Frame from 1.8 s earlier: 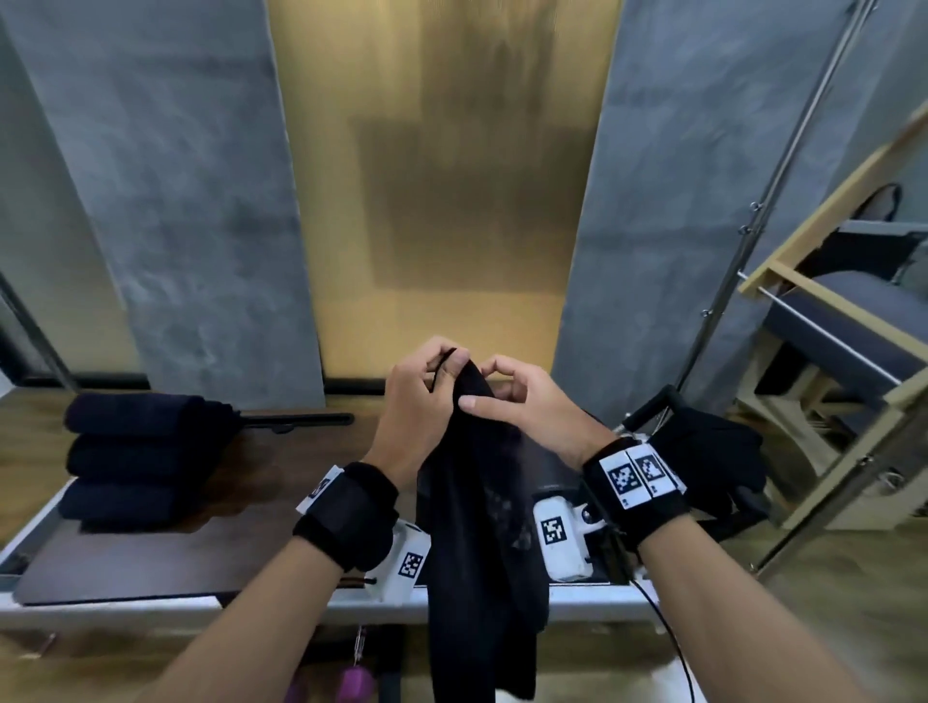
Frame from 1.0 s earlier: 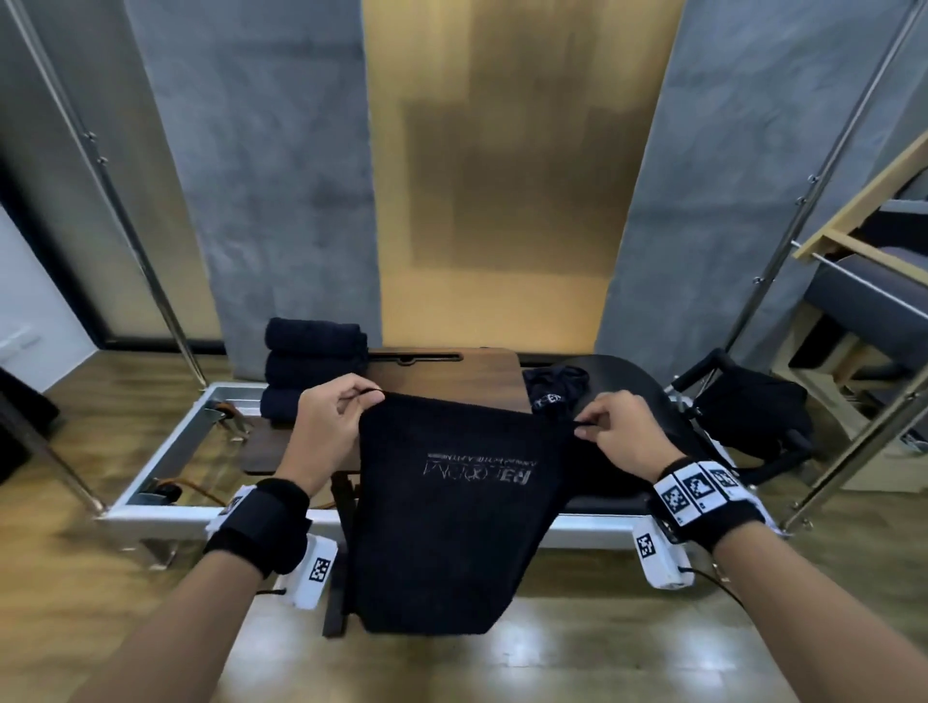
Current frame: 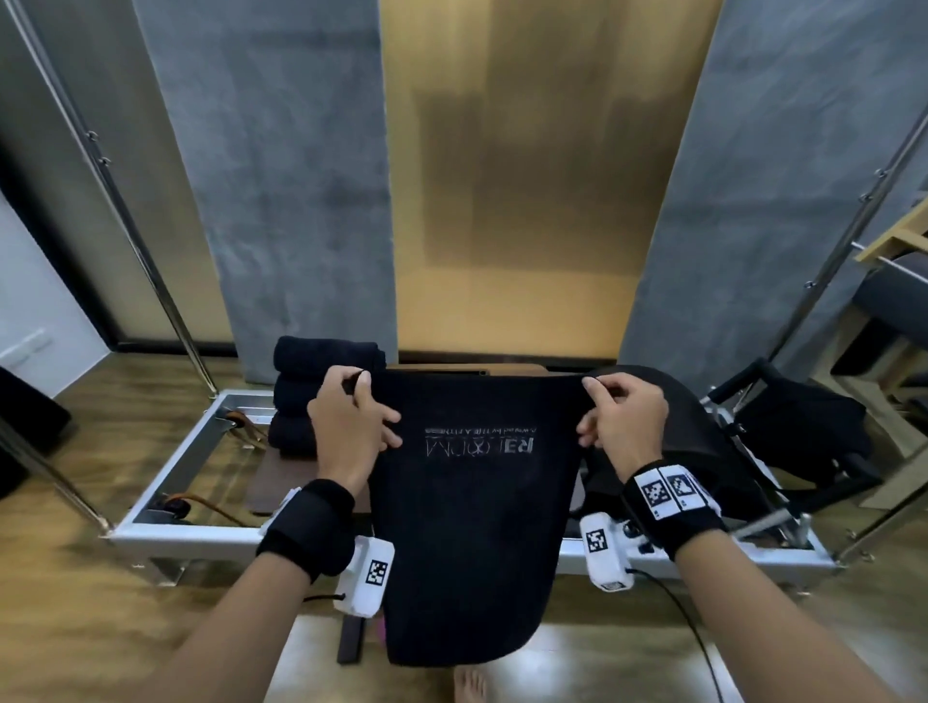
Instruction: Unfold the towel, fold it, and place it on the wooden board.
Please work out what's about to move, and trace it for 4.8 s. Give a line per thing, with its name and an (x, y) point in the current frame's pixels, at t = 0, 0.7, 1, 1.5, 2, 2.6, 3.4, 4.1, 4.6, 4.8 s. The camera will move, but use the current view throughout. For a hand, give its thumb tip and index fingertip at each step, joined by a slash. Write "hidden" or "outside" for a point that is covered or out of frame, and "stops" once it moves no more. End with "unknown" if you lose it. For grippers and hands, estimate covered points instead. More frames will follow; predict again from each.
dark towel with white logo: (473, 510) (485, 446) (482, 440) (481, 452) (478, 460) (478, 452) (475, 449) (471, 440) (473, 436) (473, 432)
left hand: (358, 375)/(367, 379) (411, 350)/(416, 350) (411, 357)/(413, 359) (435, 393)/(435, 390) (414, 496)/(413, 485) (420, 452)/(420, 452) (424, 460)/(418, 459) (446, 506)/(432, 491) (407, 495)/(414, 492) (405, 475)/(410, 475)
right hand: (590, 377)/(586, 386) (547, 360)/(544, 363) (532, 355)/(530, 358) (529, 394)/(524, 384) (542, 492)/(549, 488) (533, 455)/(537, 460) (531, 462)/(541, 460) (525, 485)/(522, 478) (521, 531)/(520, 487) (536, 504)/(533, 485)

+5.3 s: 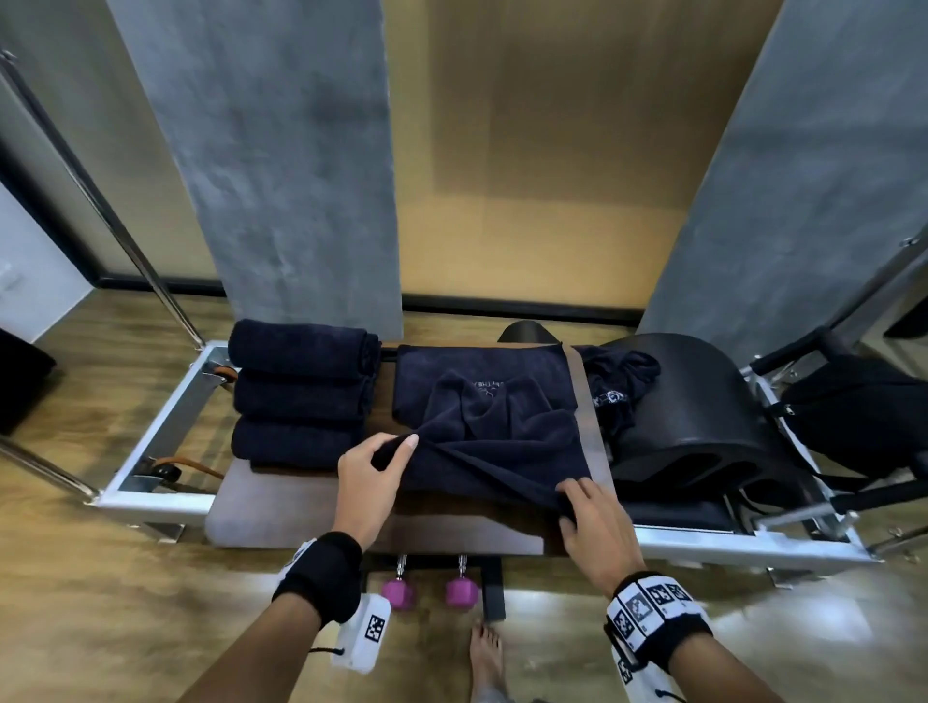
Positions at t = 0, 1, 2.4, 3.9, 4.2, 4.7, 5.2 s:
dark towel with white logo: (489, 426) (492, 410) (481, 352) (485, 369) (495, 417) (488, 375) (486, 402)
left hand: (414, 436)/(414, 446) (410, 350)/(410, 357) (358, 274)/(339, 271) (318, 296)/(318, 293) (314, 306)/(314, 308) (336, 279)/(340, 277) (360, 438)/(362, 438)
right hand: (561, 512)/(558, 487) (552, 353)/(556, 346) (643, 276)/(652, 271) (681, 299)/(679, 298) (702, 308)/(699, 318) (677, 272)/(667, 279) (633, 436)/(624, 441)

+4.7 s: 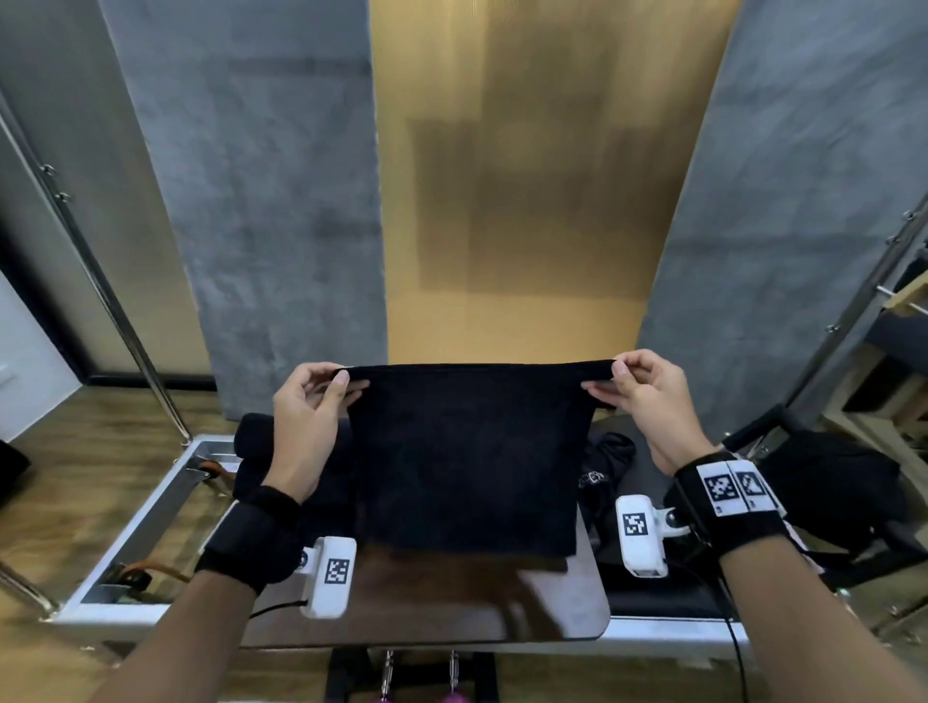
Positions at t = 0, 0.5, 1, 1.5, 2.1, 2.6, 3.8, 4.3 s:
dark towel with white logo: (470, 455) (470, 482) (474, 541) (467, 544) (466, 549) (471, 549) (482, 538) (485, 535)
left hand: (341, 377)/(344, 375) (355, 521)/(357, 521) (362, 538)/(362, 542) (390, 492)/(396, 497) (381, 472)/(375, 479) (391, 475)/(386, 492) (449, 537)/(425, 537) (413, 512)/(412, 508)
right hand: (618, 364)/(611, 371) (604, 509)/(597, 514) (585, 529)/(580, 538) (490, 483)/(484, 480) (447, 481)/(445, 487) (467, 485)/(465, 490) (533, 551)/(535, 538) (567, 517)/(556, 507)

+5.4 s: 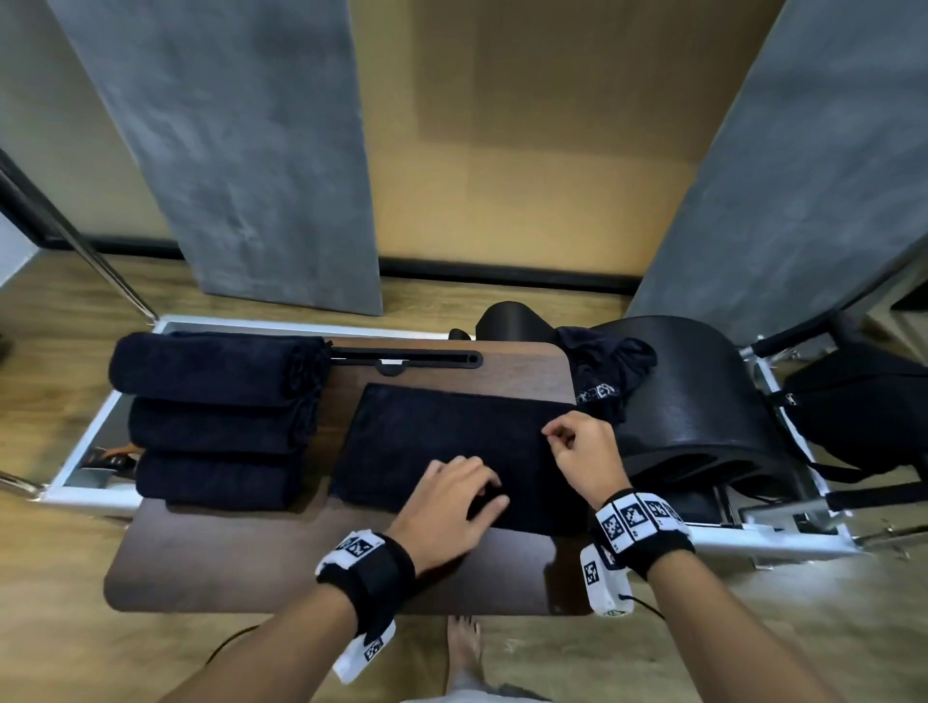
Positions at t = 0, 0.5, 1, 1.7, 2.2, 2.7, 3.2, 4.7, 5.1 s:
dark towel with white logo: (461, 454) (455, 476) (453, 497) (450, 484) (450, 484) (449, 475) (452, 478) (454, 443) (456, 429)
left hand: (504, 497)/(497, 490) (428, 511)/(429, 476) (411, 609)/(419, 579) (397, 534)/(391, 551) (417, 568)/(412, 562) (412, 519)/(403, 541) (440, 539)/(429, 519) (434, 467)/(416, 428) (421, 429)/(413, 407)
right hand: (555, 440)/(544, 437) (487, 608)/(476, 575) (508, 606)/(498, 588) (509, 593)/(495, 570) (524, 558)/(496, 549) (479, 560)/(474, 545) (497, 534)/(473, 515) (480, 458)/(478, 436) (480, 468)/(480, 418)

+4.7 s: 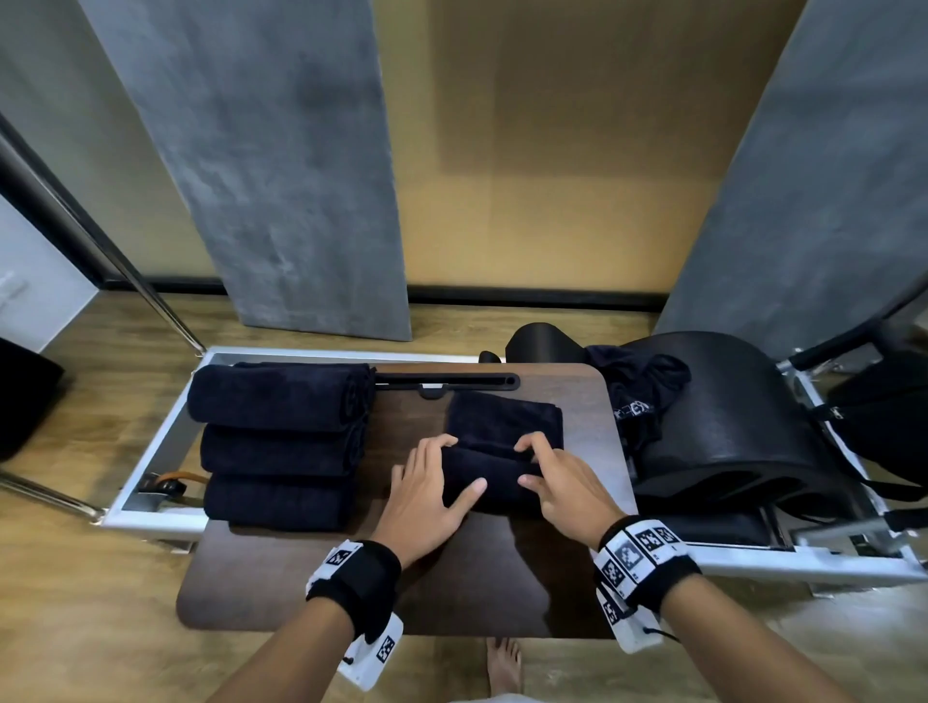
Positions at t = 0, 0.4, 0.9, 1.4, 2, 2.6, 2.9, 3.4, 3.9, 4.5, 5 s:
dark towel with white logo: (496, 461) (498, 443) (507, 405) (505, 405) (487, 463) (232, 589) (207, 577) (203, 574) (198, 577) (192, 578) (195, 592)
left hand: (477, 485)/(458, 447) (462, 447)/(454, 427) (459, 385)/(454, 398) (465, 384)/(446, 399) (456, 433)/(434, 425) (218, 536)/(214, 535) (202, 514)/(207, 522) (189, 521)/(204, 544) (199, 534)/(210, 550) (195, 526)/(215, 535) (209, 537)/(204, 530)
right hand: (522, 476)/(518, 453) (522, 485)/(520, 436) (534, 393)/(542, 406) (541, 388)/(555, 410) (536, 447)/(536, 450) (341, 536)/(348, 527) (318, 536)/(339, 528) (323, 535)/(325, 571) (304, 538)/(337, 534) (293, 527)/(324, 540) (290, 551)/(333, 531)

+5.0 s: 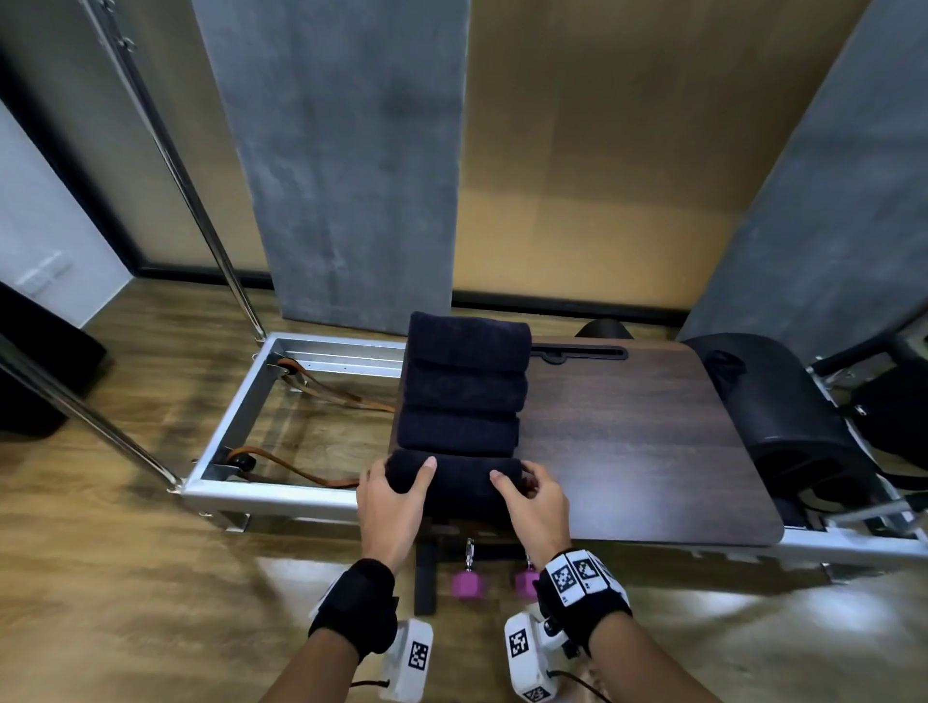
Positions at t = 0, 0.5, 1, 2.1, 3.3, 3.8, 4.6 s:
dark towel with white logo: (458, 484) (459, 471) (458, 473) (551, 472) stops
dark towel with white logo: (725, 368) (725, 368) (725, 368) (725, 368) (701, 363) (763, 331) outside
left hand: (429, 455)/(404, 457) (428, 449)/(414, 451) (407, 449)/(400, 455) (883, 463)/(882, 474) (708, 392)/(694, 394) (784, 336)/(779, 336) outside
right hand: (495, 470)/(515, 461) (493, 467)/(515, 451) (513, 468)/(531, 455) (903, 486)/(888, 481) (774, 381)/(765, 377) (785, 374)/(765, 351) outside

